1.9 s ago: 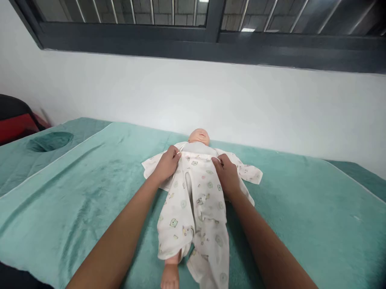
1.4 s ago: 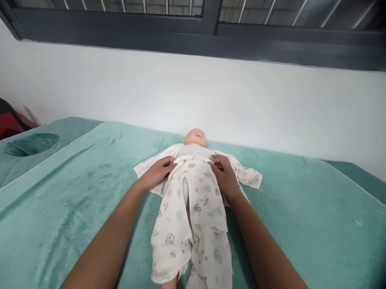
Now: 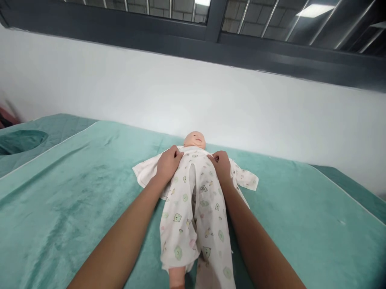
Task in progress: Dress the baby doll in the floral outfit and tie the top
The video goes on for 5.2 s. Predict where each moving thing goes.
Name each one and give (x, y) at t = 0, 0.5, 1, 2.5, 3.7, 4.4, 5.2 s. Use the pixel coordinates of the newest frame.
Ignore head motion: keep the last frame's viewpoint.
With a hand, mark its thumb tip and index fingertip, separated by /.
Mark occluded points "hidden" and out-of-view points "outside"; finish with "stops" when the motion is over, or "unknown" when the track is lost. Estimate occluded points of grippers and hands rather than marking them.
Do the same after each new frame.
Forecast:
left hand: (181, 153)/(178, 158) (178, 179)/(178, 180) (179, 178)/(179, 178) (186, 160)/(185, 161) (176, 175)/(177, 177) (187, 168)/(187, 167) unknown
right hand: (210, 156)/(215, 160) (213, 163)/(216, 172) (217, 176)/(217, 176) (215, 165)/(211, 164) (216, 167)/(214, 168) (215, 168)/(212, 168) (211, 171)/(208, 169)

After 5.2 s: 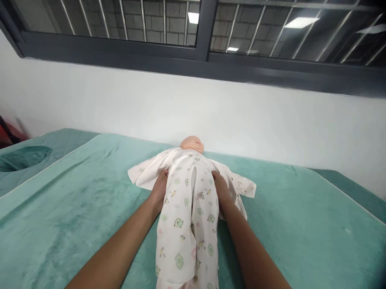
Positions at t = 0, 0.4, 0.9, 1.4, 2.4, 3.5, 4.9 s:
floral baby pants: (189, 213) (190, 212) (189, 211) (187, 214) (184, 228) (170, 256) hidden
right hand: (208, 179)/(205, 178) (211, 179)/(207, 178) (211, 171)/(207, 168) (212, 176)/(209, 172) (211, 257)/(208, 262) outside unknown

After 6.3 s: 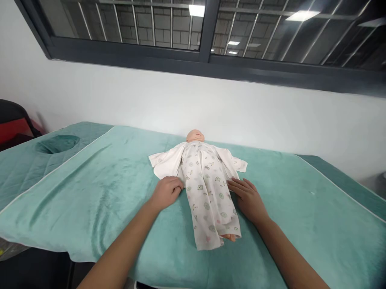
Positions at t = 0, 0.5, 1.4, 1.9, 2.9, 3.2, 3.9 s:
floral baby top: (178, 157) (183, 157) (206, 159) (203, 154) (205, 160) (204, 161) (202, 162)
left hand: (176, 185)/(181, 190) (164, 169)/(163, 168) (199, 158)/(199, 150) (190, 155)/(193, 153) (184, 191)/(187, 192) (177, 184)/(179, 184) (154, 167)/(152, 161)
right hand: (239, 193)/(225, 187) (233, 172)/(235, 174) (240, 166)/(239, 173) (210, 166)/(210, 172) (220, 177)/(226, 188) (223, 176)/(228, 187) (240, 162)/(241, 161)

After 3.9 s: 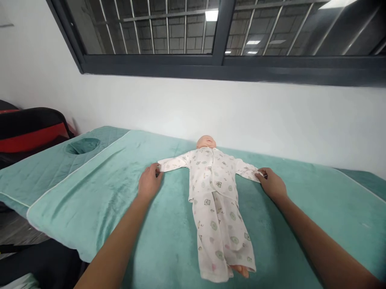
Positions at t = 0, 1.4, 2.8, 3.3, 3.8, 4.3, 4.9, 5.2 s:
left hand: (161, 172)/(160, 166) (206, 270)/(202, 244) (193, 194)/(196, 190) (210, 150)/(211, 152) (211, 147)/(211, 149) (208, 150)/(210, 150) (211, 147)/(210, 148) (212, 146)/(211, 146)
right hand: (258, 173)/(259, 172) (241, 277)/(245, 268) (241, 189)/(241, 193) (213, 151)/(217, 154) (214, 145)/(212, 148) (213, 147)/(211, 150) (212, 148)/(211, 150) (209, 151)/(208, 149)

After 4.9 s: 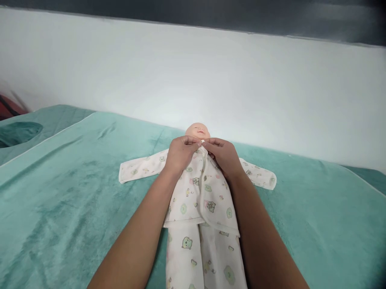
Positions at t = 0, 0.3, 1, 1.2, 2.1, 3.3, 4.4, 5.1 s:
left hand: (202, 144)/(201, 144) (204, 142)/(203, 142) (202, 144)/(201, 145) (199, 145)/(200, 145) (200, 152)/(198, 158) (205, 156)/(203, 158) (199, 157)/(205, 151) (196, 166)/(201, 166)
right hand: (204, 145)/(202, 147) (200, 149)/(199, 145) (203, 149)/(199, 143) (204, 147)/(203, 143) (205, 164)/(215, 168) (208, 153)/(210, 158) (205, 155)/(206, 154) (193, 187)/(214, 187)

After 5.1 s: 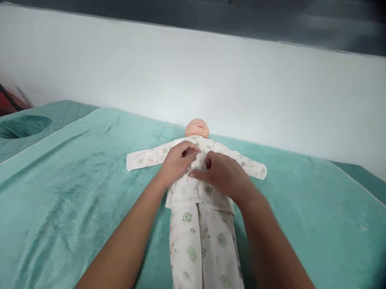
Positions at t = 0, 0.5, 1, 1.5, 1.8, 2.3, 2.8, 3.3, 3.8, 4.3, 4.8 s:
left hand: (196, 154)/(200, 154) (198, 166)/(204, 167) (204, 169)/(205, 169) (197, 168)/(202, 170) (202, 165)/(201, 168) (203, 163)/(201, 167) (205, 164)/(201, 167) (205, 164)/(202, 169) (201, 170)/(201, 168) (201, 166)/(202, 165) (192, 163)/(204, 167)
right hand: (193, 172)/(211, 171) (208, 172)/(210, 177) (209, 167)/(210, 174) (197, 166)/(207, 177) (200, 167)/(207, 177) (207, 167)/(208, 172) (208, 171)/(207, 168) (208, 172)/(206, 168) (205, 173)/(206, 168) (208, 167)/(207, 167) (213, 166)/(211, 161)

